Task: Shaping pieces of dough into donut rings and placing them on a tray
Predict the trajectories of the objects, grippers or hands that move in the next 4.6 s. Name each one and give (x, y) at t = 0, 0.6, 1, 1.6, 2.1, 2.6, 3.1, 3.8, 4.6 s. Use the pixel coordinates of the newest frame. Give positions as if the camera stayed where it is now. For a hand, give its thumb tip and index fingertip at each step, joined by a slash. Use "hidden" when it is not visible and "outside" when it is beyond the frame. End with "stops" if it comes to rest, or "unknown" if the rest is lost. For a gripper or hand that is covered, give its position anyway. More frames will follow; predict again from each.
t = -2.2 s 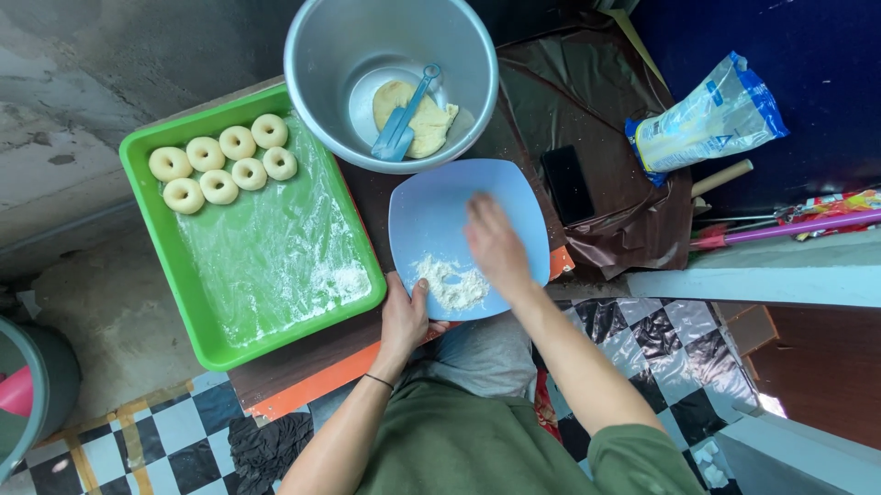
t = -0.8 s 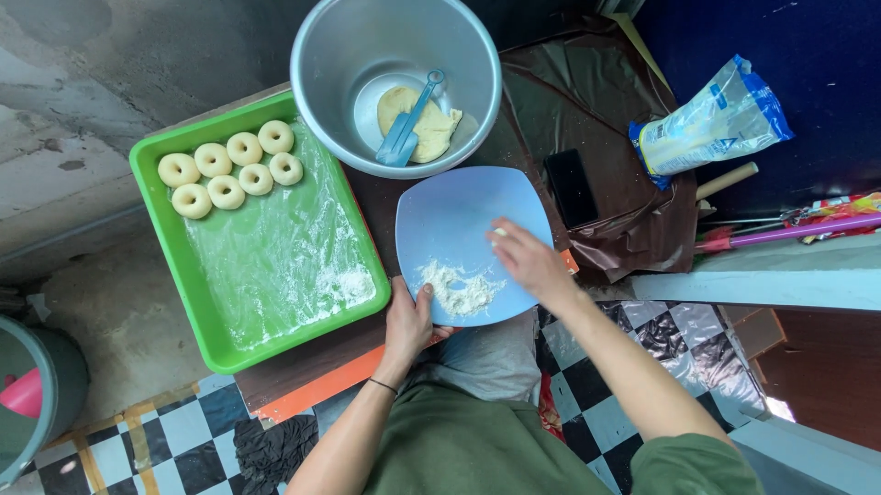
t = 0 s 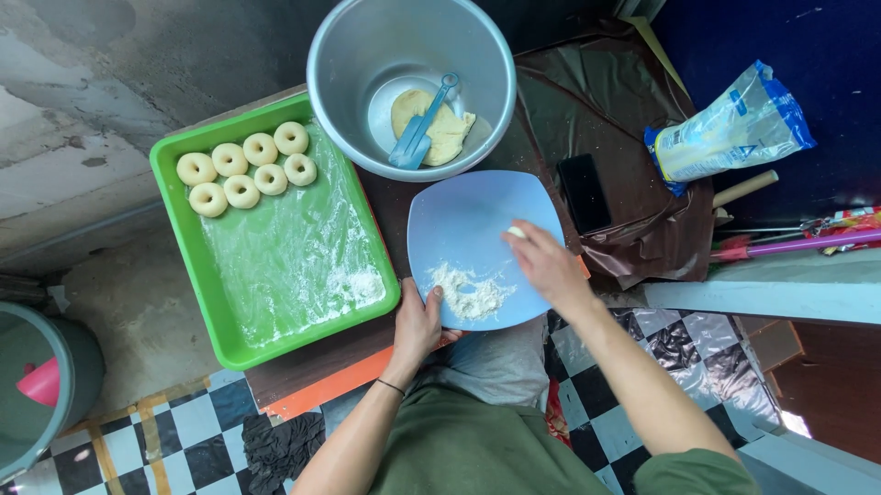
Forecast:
small piece of pale dough: (516, 232) (520, 217) (520, 219) (525, 227) (522, 229) (506, 223) (513, 227) (492, 285) (479, 289)
left hand: (438, 289)/(431, 289) (455, 286)/(439, 286) (444, 286)/(435, 289) (454, 286)/(439, 284) (454, 286)/(439, 284) (452, 287)/(439, 289) (437, 303)/(429, 292) (489, 301)/(487, 272) (483, 303)/(479, 268)
right hand: (513, 248)/(506, 235) (506, 221)/(502, 208) (504, 224)/(500, 209) (525, 235)/(523, 218) (523, 237)/(515, 223) (514, 215)/(508, 187) (531, 219)/(509, 202) (509, 284)/(490, 265) (507, 290)/(489, 269)

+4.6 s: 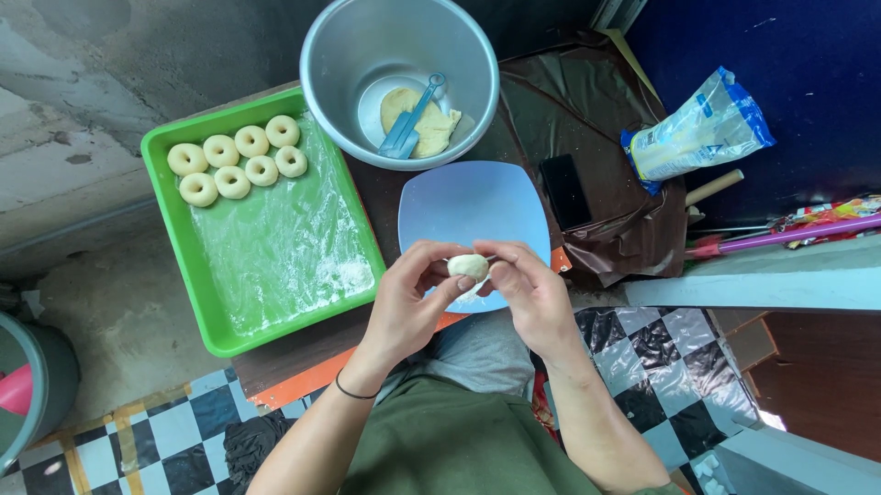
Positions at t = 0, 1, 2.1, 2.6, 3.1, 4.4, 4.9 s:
small piece of pale dough: (468, 267) (468, 269) (462, 277) (452, 256) (472, 261) (519, 259) (518, 234)
left hand: (472, 279)/(468, 247) (466, 279)/(456, 242) (472, 276)/(466, 271) (457, 249)/(461, 239) (479, 257)/(474, 244) (519, 254)/(514, 248) (518, 218)/(503, 236)
right hand: (494, 265)/(478, 249) (474, 284)/(473, 245) (488, 276)/(484, 243) (562, 226)/(574, 196) (556, 225)/(555, 207) (542, 249)/(525, 230) (525, 212)/(514, 220)

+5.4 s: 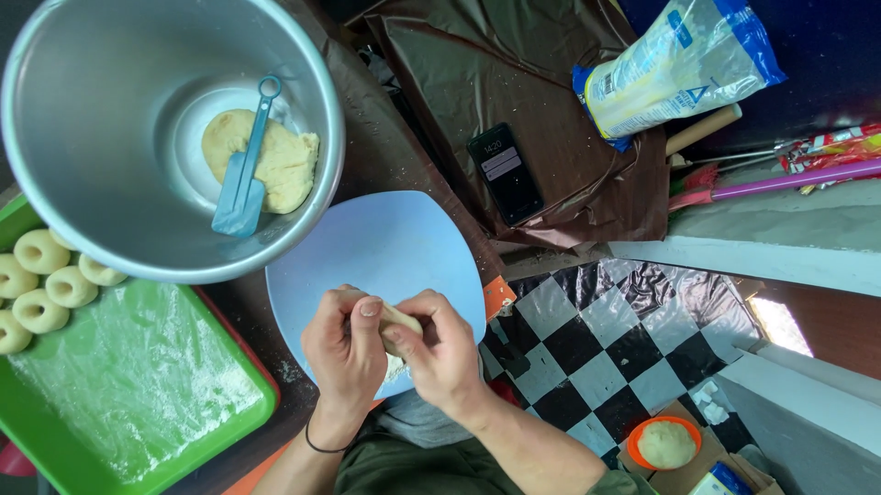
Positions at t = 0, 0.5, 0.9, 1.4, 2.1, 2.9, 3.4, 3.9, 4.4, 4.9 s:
small piece of pale dough: (398, 327) (398, 364) (388, 409) (333, 391) (353, 399) (318, 346) (351, 416) hidden hidden hidden
left hand: (374, 299)/(375, 312) (365, 329)/(374, 337) (346, 407)/(360, 397) (365, 429)/(337, 356) (345, 426)/(341, 373) (326, 347)/(339, 315) (274, 402)/(321, 332) (216, 459)/(313, 363) (286, 491)/(386, 401) (247, 406)/(334, 337)
right hand: (387, 334)/(396, 317) (401, 348)/(408, 350) (407, 352)/(410, 354) (348, 460)/(323, 405) (368, 404)/(359, 377) (341, 405)/(304, 381) (367, 424)/(355, 401) outside outside outside

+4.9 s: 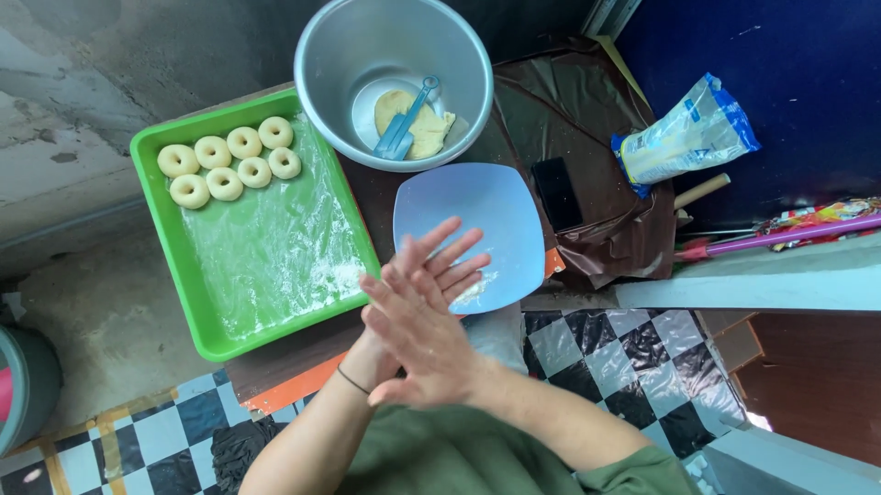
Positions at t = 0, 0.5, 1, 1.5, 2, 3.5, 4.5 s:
small piece of pale dough: hidden hidden hidden (502, 210) (473, 219) (467, 268) hidden
left hand: (395, 236)/(453, 216) (471, 286)/(496, 280) (386, 240)/(451, 219) (421, 310)/(414, 309) (421, 286)/(412, 284) (422, 285)/(410, 279) (431, 284)/(419, 283)
right hand: (366, 408)/(353, 308) (467, 310)/(459, 189) (391, 355)/(383, 292) (495, 218)/(502, 194) (459, 256)/(468, 218) (475, 269)/(466, 256) (473, 211)/(483, 183)

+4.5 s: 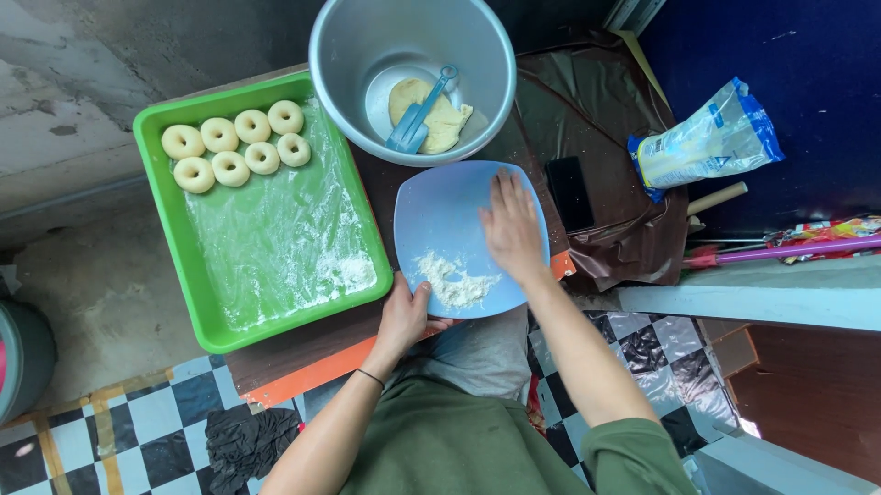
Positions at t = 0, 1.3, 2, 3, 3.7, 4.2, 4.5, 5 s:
small piece of pale dough: hidden hidden hidden hidden hidden hidden (481, 239) (472, 216)
right hand: (480, 208)/(493, 180) (484, 200)/(496, 165) (455, 258)/(445, 229) (425, 242)/(403, 224) (440, 238)/(426, 215) (470, 256)/(457, 234) (476, 248)/(477, 227) (465, 234)/(479, 193)

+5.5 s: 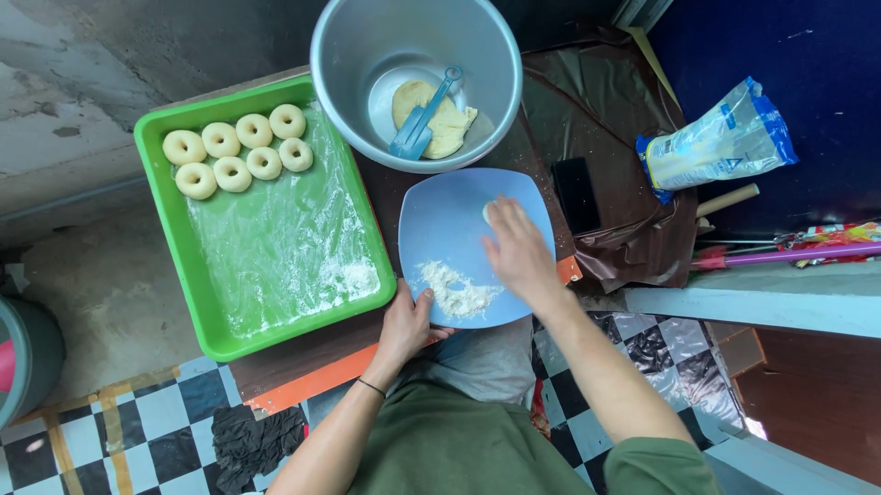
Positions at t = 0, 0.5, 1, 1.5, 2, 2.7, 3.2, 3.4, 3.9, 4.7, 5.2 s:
small piece of pale dough: (491, 213) (481, 211) (481, 212) (483, 235) (499, 218) (485, 233) (483, 226) (476, 226) (491, 237) (486, 225) (462, 244)
right hand: (482, 237)/(488, 204) (467, 241)/(481, 203) (459, 262)/(473, 226) (475, 287)/(488, 243) (492, 223)/(497, 212) (465, 278)/(481, 238) (479, 256)/(486, 223) (460, 269)/(471, 234) (492, 239)/(489, 225) (468, 270)/(464, 249) (462, 290)/(456, 256)

